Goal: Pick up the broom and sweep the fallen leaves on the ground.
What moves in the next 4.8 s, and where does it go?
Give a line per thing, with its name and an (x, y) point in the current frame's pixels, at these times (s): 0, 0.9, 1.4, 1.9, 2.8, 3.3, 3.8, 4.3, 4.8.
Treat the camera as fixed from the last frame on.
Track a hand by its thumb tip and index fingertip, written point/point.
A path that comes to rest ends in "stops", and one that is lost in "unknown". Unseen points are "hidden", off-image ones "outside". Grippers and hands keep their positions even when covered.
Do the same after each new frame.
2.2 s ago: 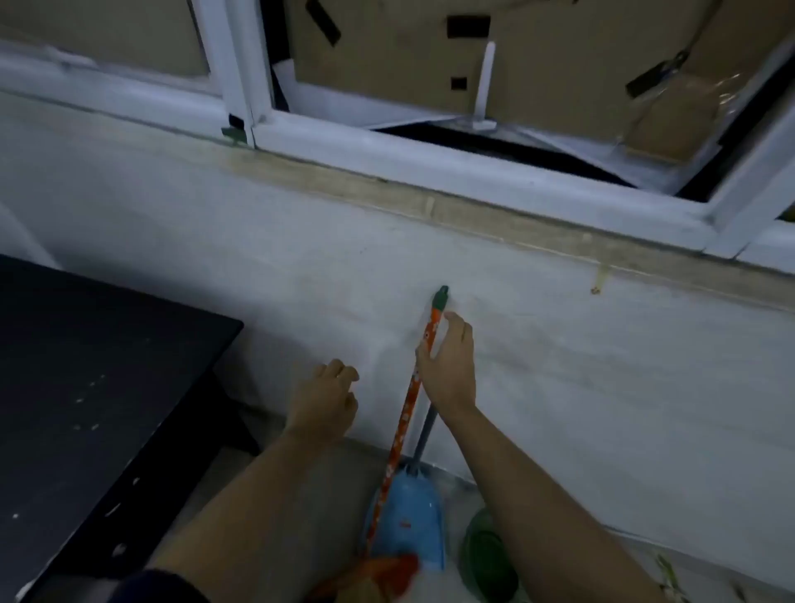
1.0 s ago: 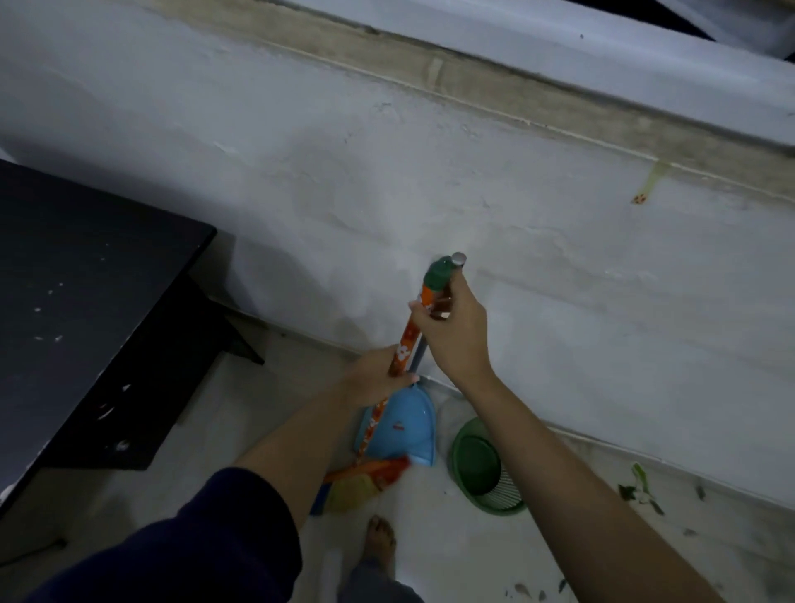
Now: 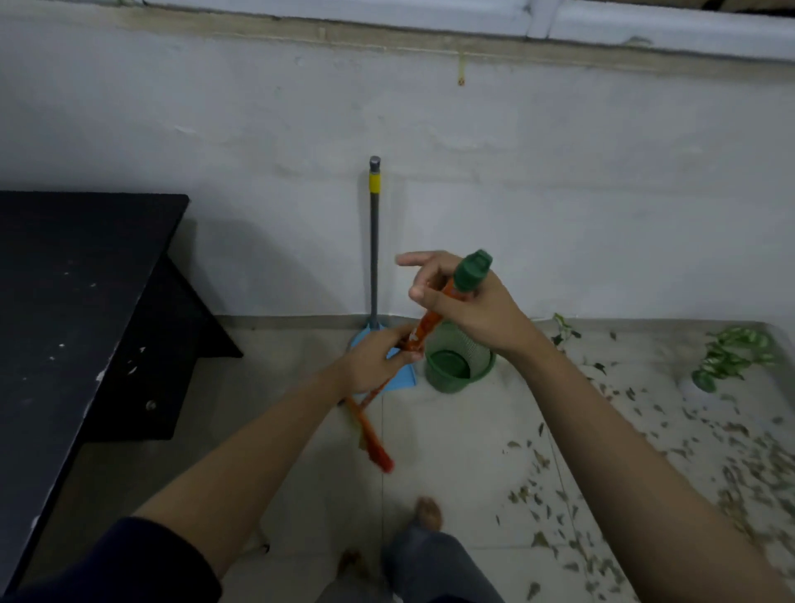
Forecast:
orange-handled broom with multicolored bristles: (397, 361) (604, 532) (768, 582) (682, 488) (740, 478) (722, 504) (727, 478) (736, 539) (685, 515)
dry brown leaves: (652, 479) (652, 479) (652, 479) (652, 479) (652, 479) outside outside outside outside
left hand: (421, 351)/(426, 351) (592, 528)/(590, 533) (760, 578)/(744, 580) (680, 495)/(671, 494) (753, 506)/(752, 505) (712, 529)/(721, 528) (720, 500)/(724, 498) (747, 573)/(737, 564) (672, 532)/(665, 528)
right hand: (408, 289)/(418, 298) (685, 544)/(723, 581) outside outside outside outside outside outside outside

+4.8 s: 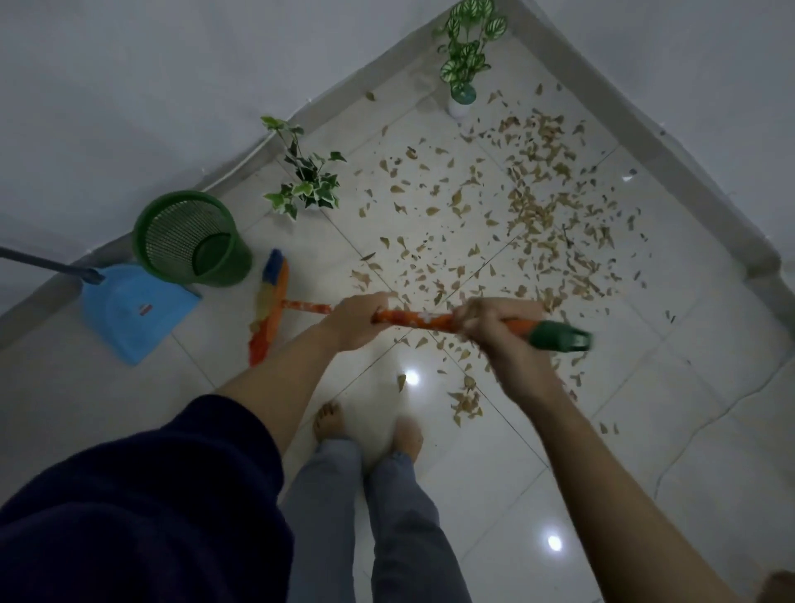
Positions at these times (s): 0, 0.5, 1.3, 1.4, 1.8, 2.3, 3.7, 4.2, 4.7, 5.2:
orange-handled broom with multicolored bristles: (360, 315) (497, 330) (436, 408) (456, 405) (545, 387) (514, 399) (494, 590) (465, 481) (502, 501) (481, 441)
dry brown leaves: (503, 242) (567, 268) (587, 304) (587, 304) (609, 303) (556, 309) (556, 309) (574, 364) (649, 474) (641, 466)
left hand: (392, 317)/(380, 321) (501, 331)/(509, 330) (439, 397)/(442, 397) (464, 396)/(465, 395) (540, 380)/(543, 379) (546, 380)/(534, 375) (539, 552)/(505, 575) (477, 464)/(440, 505) (500, 439)/(460, 489) (541, 454)/(519, 534)
right hand: (459, 322)/(466, 347) (588, 367)/(620, 399) (538, 432)/(573, 452) (568, 434)/(605, 459) (691, 442)/(736, 479) (627, 456)/(612, 373) (453, 493)/(462, 526) (427, 407)/(428, 435) (461, 416)/(465, 448) (442, 361)/(444, 392)

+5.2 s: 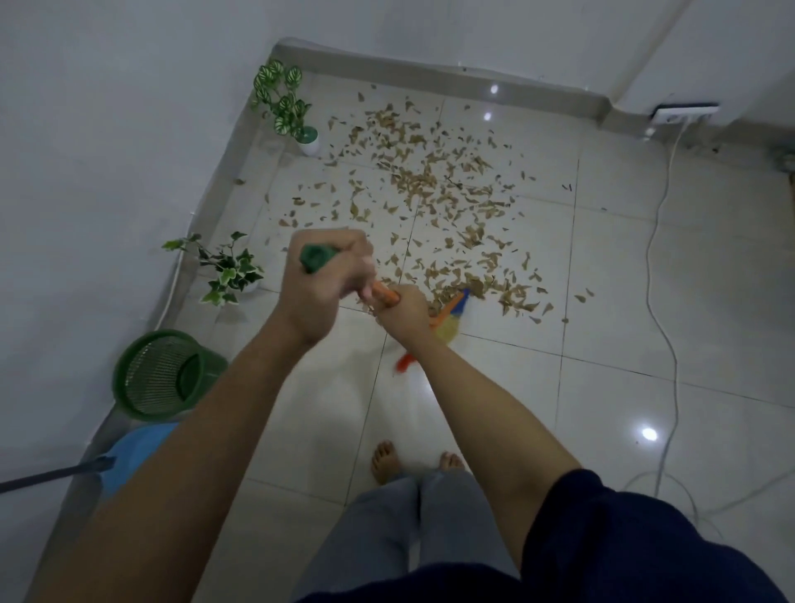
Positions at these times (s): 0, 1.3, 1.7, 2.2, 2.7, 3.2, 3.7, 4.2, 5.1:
orange-handled broom with multicolored bristles: (404, 306) (543, 224) (587, 194) (594, 180) (668, 206) (651, 128) (685, 142) (662, 32) (614, 21)
dry brown leaves: (419, 218) (581, 121) (630, 83) (490, 166) (442, 184) (442, 184) (442, 184) (442, 184) (488, 84)
left hand: (375, 248)/(376, 283) (526, 169)/(539, 183) (575, 85)/(585, 109) (653, 79)/(679, 98) (692, 137)/(700, 152) outside/(727, 11) (701, 63)/(716, 67) outside outside
right hand: (379, 299)/(387, 312) (490, 249)/(507, 250) (516, 221)/(536, 227) (516, 209)/(539, 214) (596, 233)/(621, 236) (559, 169)/(589, 170) (616, 185)/(638, 184) (584, 95)/(611, 90) (552, 85)/(576, 74)

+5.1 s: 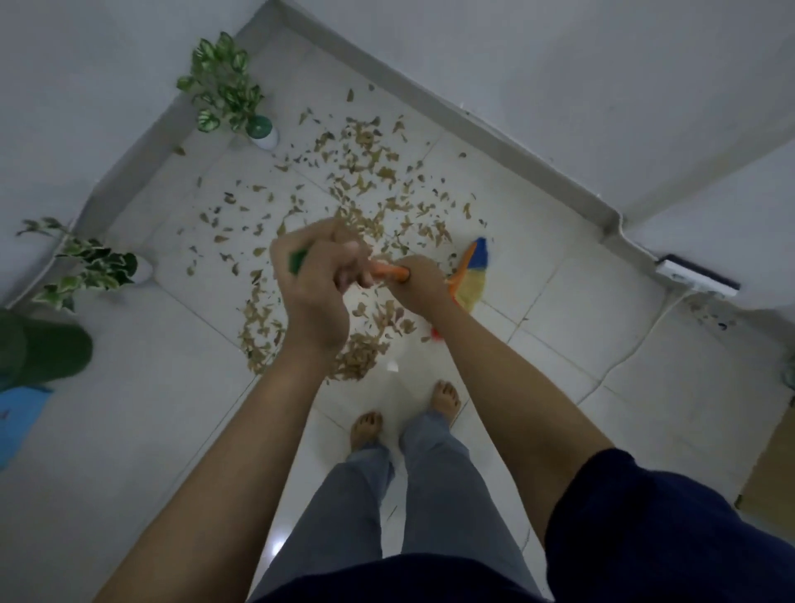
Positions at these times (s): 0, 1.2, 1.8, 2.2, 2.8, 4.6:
orange-handled broom with multicolored bristles: (419, 277) (533, 329) (446, 408) (501, 293) (470, 238) (457, 283)
dry brown leaves: (342, 224) (443, 309) (405, 396) (390, 307) (416, 177) (447, 248)
left hand: (358, 245)/(350, 286) (451, 335)/(457, 379) (338, 479)/(356, 538) (420, 348)/(440, 379) (446, 257)/(470, 273) (477, 352)/(470, 351)
right hand: (393, 275)/(406, 286) (480, 314)/(498, 330) (400, 377)/(423, 389) (467, 295)/(485, 300) (444, 282)/(452, 288) (419, 298)/(435, 297)

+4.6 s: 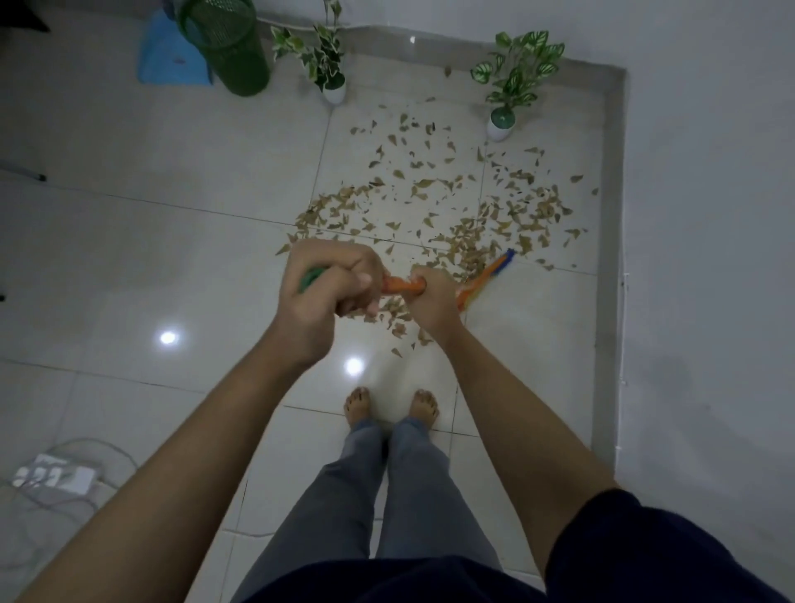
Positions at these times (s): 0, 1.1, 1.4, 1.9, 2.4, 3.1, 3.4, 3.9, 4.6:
orange-handled broom with multicolored bristles: (431, 288) (343, 301) (332, 302) (499, 235) (634, 221) (584, 182) (661, 177) (665, 156) (565, 148)
dry brown leaves: (441, 230) (384, 222) (375, 214) (434, 220) (434, 220) (478, 192) (500, 181) (500, 181) (527, 142)
left hand: (361, 283)/(366, 297) (184, 245)/(149, 275) (225, 264)/(207, 293) (411, 170)/(413, 202) (612, 186)/(620, 206) (564, 126)/(595, 146) (651, 136)/(656, 164) (661, 122)/(674, 141) (542, 109)/(553, 122)
right hand: (412, 288)/(417, 294) (334, 298)/(330, 312) (324, 301)/(324, 311) (460, 254)/(479, 261) (575, 252)/(598, 248) (502, 221)/(528, 220) (584, 209)/(608, 212) (618, 184)/(631, 185) (495, 191)/(521, 186)

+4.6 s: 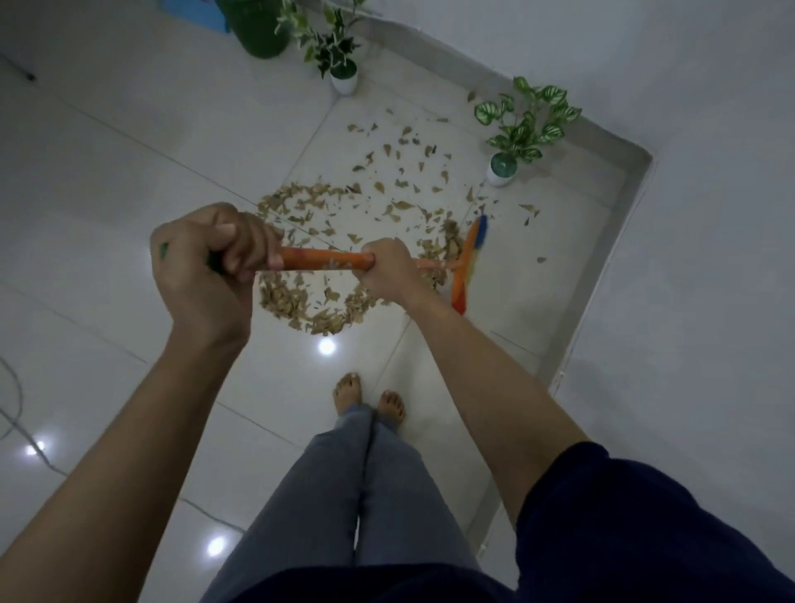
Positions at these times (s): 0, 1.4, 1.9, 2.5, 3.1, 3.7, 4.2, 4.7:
orange-handled broom with multicolored bristles: (390, 262) (571, 164) (513, 185) (495, 150) (449, 153) (424, 192) (429, 186) (370, 194)
dry brown leaves: (366, 236) (506, 105) (464, 130) (494, 76) (456, 113) (415, 155) (394, 148) (328, 185)
left hand: (248, 239)/(236, 264) (495, 98)/(514, 126) (477, 136)/(489, 155) (421, 74)/(430, 86) (340, 115)/(376, 119) (335, 176)/(352, 195) (340, 134)/(351, 159) (194, 135)/(207, 164)
right hand: (361, 266)/(375, 274) (507, 205)/(531, 204) (468, 229)/(482, 230) (443, 204)/(462, 194) (409, 203)/(426, 193) (398, 233)/(409, 223) (400, 229)/(414, 218) (350, 230)/(364, 224)

